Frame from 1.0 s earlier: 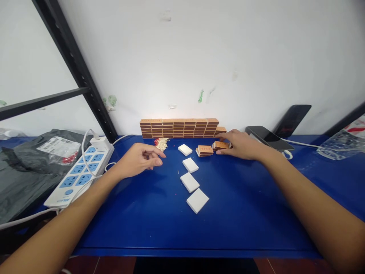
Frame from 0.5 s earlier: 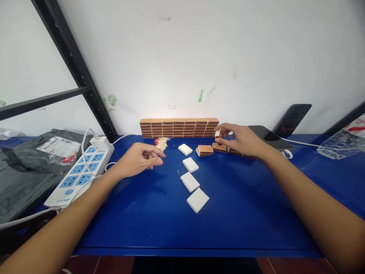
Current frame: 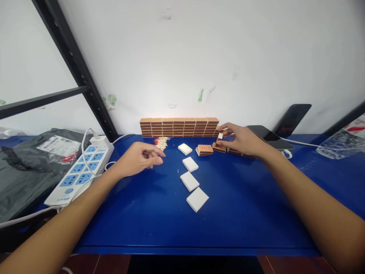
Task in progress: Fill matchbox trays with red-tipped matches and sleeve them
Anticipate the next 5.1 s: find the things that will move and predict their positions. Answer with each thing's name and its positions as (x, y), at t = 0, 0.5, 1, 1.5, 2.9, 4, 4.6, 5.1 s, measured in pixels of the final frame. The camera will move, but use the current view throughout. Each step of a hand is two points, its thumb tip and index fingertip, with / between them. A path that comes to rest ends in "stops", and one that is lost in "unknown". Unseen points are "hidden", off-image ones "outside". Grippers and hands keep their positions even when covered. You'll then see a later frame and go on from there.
orange matchbox: (223, 135) (221, 137) (219, 141) (223, 128) (231, 126) (218, 124) hidden hidden
right hand: (216, 143)/(218, 132) (217, 141)/(212, 134) (218, 146)/(214, 139) (218, 136)/(219, 129) (230, 128)/(230, 127) (211, 127)/(220, 123) (200, 128)/(215, 114) (202, 126)/(215, 111)

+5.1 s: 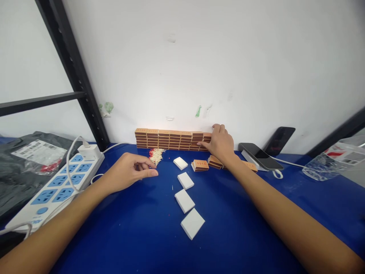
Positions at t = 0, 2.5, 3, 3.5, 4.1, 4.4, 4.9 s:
right hand: (198, 140)/(211, 127) (215, 118)/(218, 108) (218, 115)/(222, 105) stops

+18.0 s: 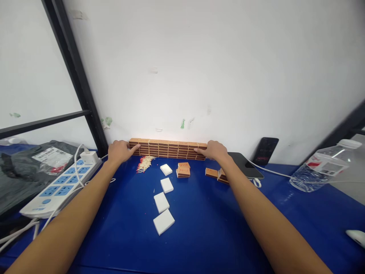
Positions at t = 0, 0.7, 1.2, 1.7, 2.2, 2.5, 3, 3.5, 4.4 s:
white matchbox tray: (166, 169) (166, 169) (166, 169) (166, 169) (166, 169) (166, 169) (166, 169) (165, 169) (144, 184)
left hand: (140, 145)/(129, 152) (144, 147)/(128, 154) (143, 147)/(130, 155) (142, 147)/(130, 155) (142, 146)/(130, 152) (141, 145)/(131, 150) (144, 146)/(140, 150) (139, 161)/(141, 160) (140, 197)/(141, 183)
right hand: (194, 149)/(206, 152) (192, 153)/(205, 159) (195, 155)/(207, 159) (179, 156)/(174, 157) (178, 155)/(175, 154) (177, 155)/(174, 154) (189, 165)/(188, 165) (162, 173)/(168, 169) (150, 168)/(147, 165)

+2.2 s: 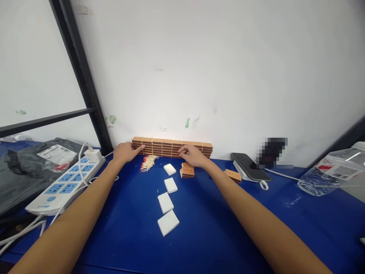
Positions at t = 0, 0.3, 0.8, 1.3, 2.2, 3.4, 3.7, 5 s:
white matchbox tray: (169, 169) (169, 169) (169, 169) (169, 169) (147, 183) (152, 184) (151, 184) (145, 176)
red-tipped match: hidden hidden hidden hidden (151, 163) (153, 181) (153, 182) hidden
left hand: (145, 145)/(133, 151) (145, 144)/(134, 149) (148, 145)/(143, 149) (143, 160)/(145, 159) (144, 196)/(145, 182) (149, 191)/(151, 182) (147, 191)/(148, 183) (141, 181)/(142, 173)
right hand: (182, 155)/(178, 154) (181, 155)/(177, 153) (194, 165)/(192, 165) (165, 172)/(172, 168) (153, 167)/(150, 164) (155, 183)/(154, 186) (158, 184)/(157, 186) (163, 174)/(165, 177)

